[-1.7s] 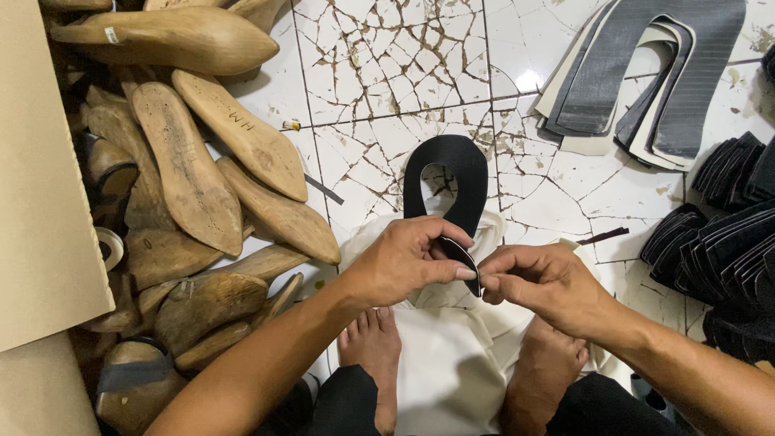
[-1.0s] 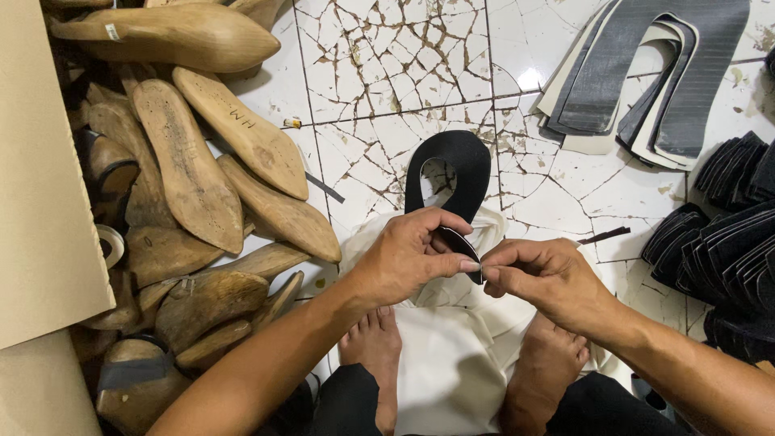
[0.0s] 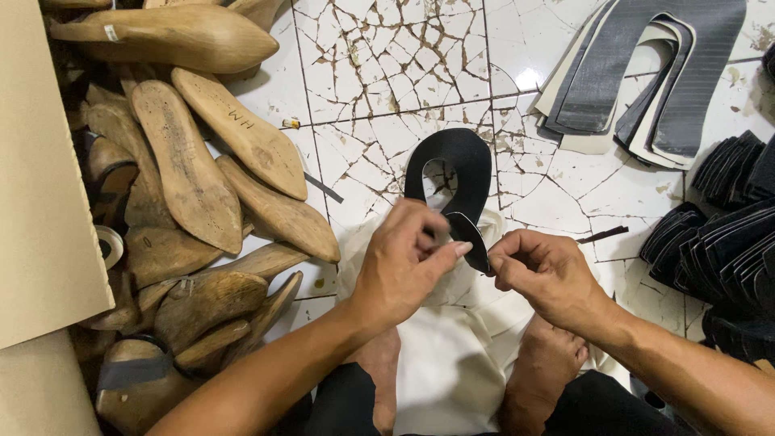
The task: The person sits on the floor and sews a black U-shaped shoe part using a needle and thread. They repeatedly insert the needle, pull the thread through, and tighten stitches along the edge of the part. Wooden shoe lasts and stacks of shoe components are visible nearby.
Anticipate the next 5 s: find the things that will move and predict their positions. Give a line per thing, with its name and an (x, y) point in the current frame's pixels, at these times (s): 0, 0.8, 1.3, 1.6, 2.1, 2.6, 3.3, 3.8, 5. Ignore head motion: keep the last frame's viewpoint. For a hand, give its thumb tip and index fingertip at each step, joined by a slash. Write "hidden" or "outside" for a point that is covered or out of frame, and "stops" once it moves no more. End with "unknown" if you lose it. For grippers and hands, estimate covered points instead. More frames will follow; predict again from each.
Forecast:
left hand: (467, 251)/(448, 228) (464, 280)/(462, 276) (470, 280)/(466, 276) (463, 282)/(463, 278) (465, 275)/(464, 273) (463, 270)/(466, 273) (463, 268)/(462, 268) (462, 272)/(462, 271) (459, 288)/(455, 287)
right hand: (497, 264)/(490, 266) (479, 285)/(478, 282) (482, 284)/(480, 279) (483, 284)/(478, 279) (487, 280)/(481, 278) (486, 277)/(482, 278) (486, 277)/(481, 278) (483, 272)/(480, 271) (479, 289)/(473, 287)

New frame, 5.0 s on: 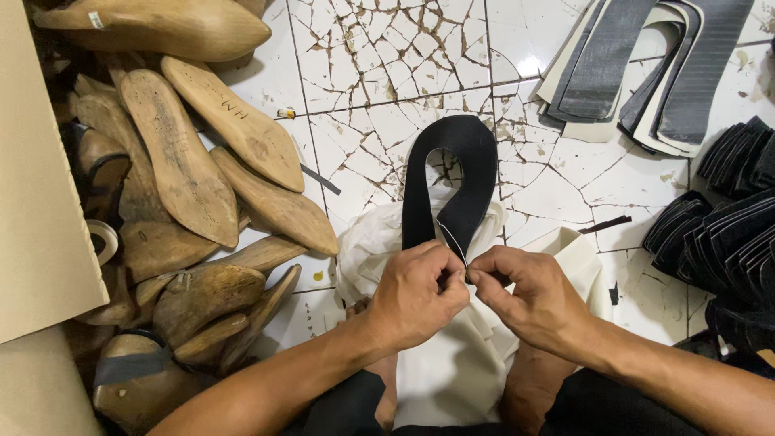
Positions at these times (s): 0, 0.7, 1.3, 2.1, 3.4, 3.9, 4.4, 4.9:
black U-shaped shoe upper piece: (455, 173) (457, 180) (463, 192) (474, 257) (582, 166) stops
black U-shaped shoe upper piece with grey and cream layers: hidden hidden hidden hidden outside outside (515, 202) (541, 181)
left hand: (459, 278)/(454, 278) (460, 283)/(456, 281) (462, 290)/(459, 290) (456, 265)/(444, 264) (429, 266)/(430, 248) (559, 254)/(596, 164) (522, 187)/(518, 184) (540, 215)/(534, 209)
right hand: (479, 279)/(473, 277) (486, 285)/(478, 283) (486, 288)/(480, 290) (512, 229)/(498, 240) (759, 263)/outside (685, 230)/(693, 230) (546, 187)/(538, 193) (578, 210)/(550, 216)

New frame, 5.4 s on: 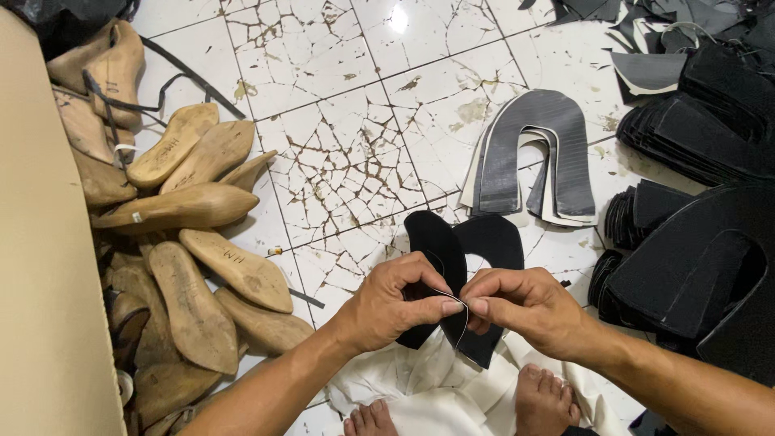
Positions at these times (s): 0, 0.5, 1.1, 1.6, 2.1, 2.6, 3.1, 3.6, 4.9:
black U-shaped shoe upper piece with grey and cream layers: (436, 272) (436, 273) (432, 274) (427, 274) (425, 274) (421, 272) (426, 265) (422, 269) (420, 275)
left hand: (455, 309)/(444, 305) (455, 314)/(438, 310) (454, 314)/(437, 308) (451, 314)/(434, 308) (448, 316)/(433, 307) (448, 315)/(431, 307) (444, 305)/(440, 302) (440, 313)/(444, 313) (438, 320)/(438, 322)
right hand: (478, 304)/(464, 308) (480, 310)/(466, 316) (477, 311)/(463, 314) (477, 310)/(461, 311) (475, 312)/(459, 315) (470, 314)/(465, 321) (473, 299)/(475, 307) (460, 313)/(459, 314) (458, 316)/(453, 316)

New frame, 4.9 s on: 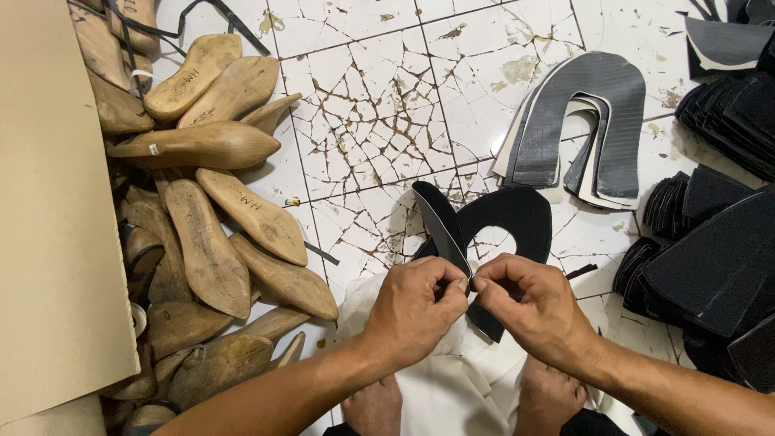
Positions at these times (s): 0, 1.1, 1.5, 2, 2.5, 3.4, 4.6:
black U-shaped shoe upper piece with grey and cream layers: (446, 240) (440, 242) (440, 242) (441, 246) (436, 249) stops
left hand: (462, 288)/(461, 290) (462, 301)/(460, 302) (465, 302)/(461, 303) (464, 304)/(464, 303) (468, 309)/(465, 311) (466, 306)/(467, 305) (470, 307)/(469, 305)
right hand: (482, 287)/(475, 287) (480, 300)/(476, 295) (481, 301)/(482, 299) (484, 304)/(480, 304) stops

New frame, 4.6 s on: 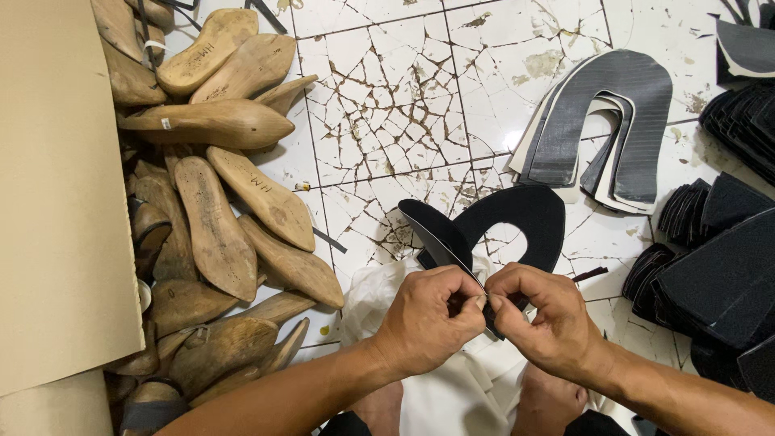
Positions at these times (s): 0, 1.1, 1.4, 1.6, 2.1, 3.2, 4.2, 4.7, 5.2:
black U-shaped shoe upper piece with grey and cream layers: (444, 246) (446, 263) (463, 270) (499, 286) (475, 264) (462, 262) (445, 263) (451, 259) (468, 226)
left hand: (480, 305)/(478, 303) (465, 286)/(464, 275) (466, 340)/(483, 326) (476, 395)/(488, 384) (436, 275)/(443, 260) (459, 287)/(460, 296) (470, 288)/(443, 301) (463, 276)/(448, 289) (452, 256)/(434, 262)
right hand: (496, 305)/(494, 303) (512, 287)/(503, 289) (510, 229)/(496, 233) (507, 245)/(490, 231) (502, 288)/(495, 240) (482, 298)/(465, 281) (490, 279)/(484, 283) (484, 283)/(488, 288) (497, 245)/(499, 239)

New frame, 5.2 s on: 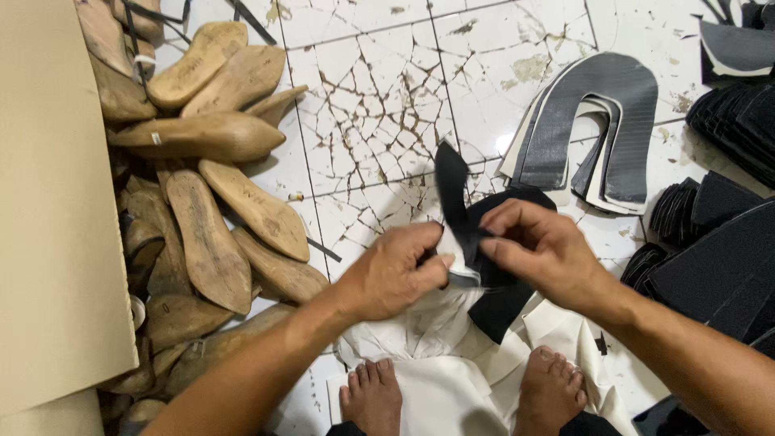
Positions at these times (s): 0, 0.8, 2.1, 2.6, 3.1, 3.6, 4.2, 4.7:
black U-shaped shoe upper piece with grey and cream layers: (460, 230) (463, 242) (453, 227) (442, 229) (445, 232) (450, 243) (460, 262) (465, 263)
left hand: (445, 260)/(427, 267) (448, 238)/(424, 261) (450, 250)/(451, 252) (453, 255)/(449, 269) (451, 262)/(462, 271) (447, 271)/(447, 283) (440, 281)/(428, 287) (464, 270)/(447, 284)
right hand: (490, 248)/(491, 242) (496, 216)/(488, 221) (499, 231)/(505, 233) (481, 265)/(471, 257) (477, 273)/(465, 257) (483, 258)/(477, 243) (500, 251)/(498, 243) (469, 297)/(475, 250)

